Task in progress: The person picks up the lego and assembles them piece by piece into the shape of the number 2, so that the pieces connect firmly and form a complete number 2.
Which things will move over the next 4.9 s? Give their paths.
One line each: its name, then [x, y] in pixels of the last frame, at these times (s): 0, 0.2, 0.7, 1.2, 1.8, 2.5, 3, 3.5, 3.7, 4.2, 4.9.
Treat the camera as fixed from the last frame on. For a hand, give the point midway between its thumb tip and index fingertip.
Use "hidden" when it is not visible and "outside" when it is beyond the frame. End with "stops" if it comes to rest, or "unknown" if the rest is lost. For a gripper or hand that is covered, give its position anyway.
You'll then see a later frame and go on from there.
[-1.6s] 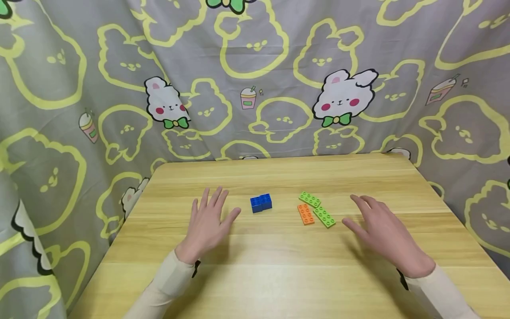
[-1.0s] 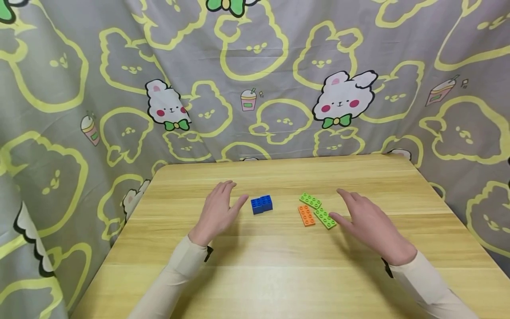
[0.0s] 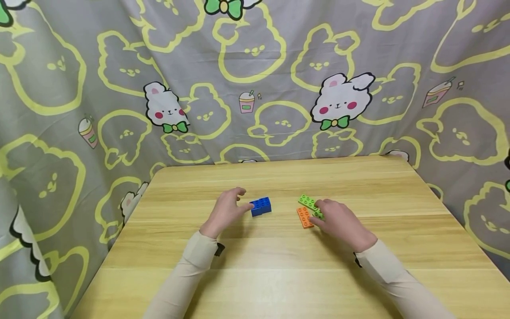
blue square lego brick: [256, 208] [256, 208] [256, 208] [256, 208] [256, 208] [256, 208] [253, 211] [254, 217] [256, 221] [260, 224] [267, 223]
orange flat lego plate: [304, 217] [304, 217] [304, 217] [304, 217] [303, 216] [303, 217] [301, 223] [300, 227] [298, 230] [294, 234] [293, 234]
left hand: [250, 200] [250, 201] [251, 203] [253, 207] [252, 210] [254, 207] [252, 210] [253, 218] [256, 221] [259, 225] [268, 223]
right hand: [315, 215] [312, 216] [312, 223] [314, 224] [309, 225] [309, 228] [308, 230] [307, 231] [304, 233] [300, 234] [299, 234]

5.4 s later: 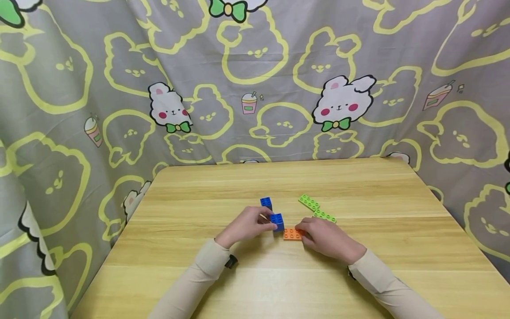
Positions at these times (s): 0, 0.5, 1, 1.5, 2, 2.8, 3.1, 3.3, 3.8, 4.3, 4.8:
blue square lego brick: [277, 222] [284, 228] [287, 230] stops
left hand: [277, 224] [285, 230] [287, 232] stops

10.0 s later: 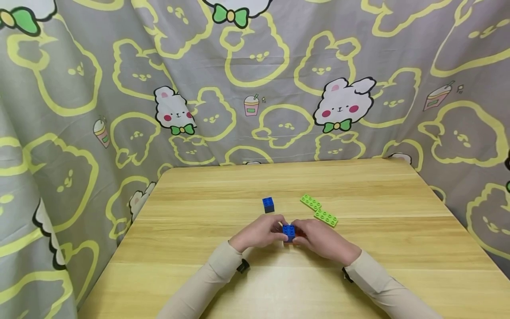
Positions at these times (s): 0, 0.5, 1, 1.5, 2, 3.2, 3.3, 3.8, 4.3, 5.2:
right hand: [291, 238] [291, 240] [291, 241] [291, 241] [291, 240] [292, 241] [292, 241] [293, 236] [298, 228] [317, 213]

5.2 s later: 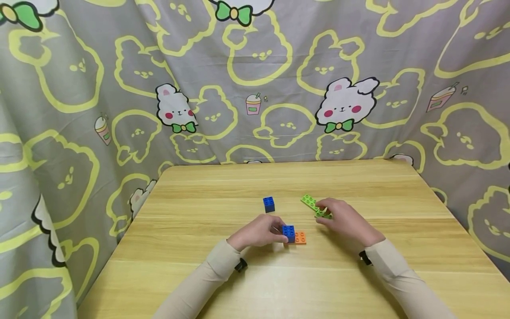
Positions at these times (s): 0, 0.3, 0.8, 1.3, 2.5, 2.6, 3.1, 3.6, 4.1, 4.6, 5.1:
lime green flat lego plate: [323, 214] [324, 213] [324, 215] [325, 216] [323, 217] [323, 217] [321, 216] [316, 216] [314, 215] [308, 219] [304, 223]
left hand: [289, 238] [289, 238] [289, 238] [289, 239] [289, 238] [289, 238] [289, 238] [289, 238] [290, 231] [290, 222] [293, 223]
right hand: [318, 214] [322, 213] [325, 217] [325, 219] [325, 219] [324, 219] [321, 218] [316, 218] [314, 217] [309, 221] [305, 226]

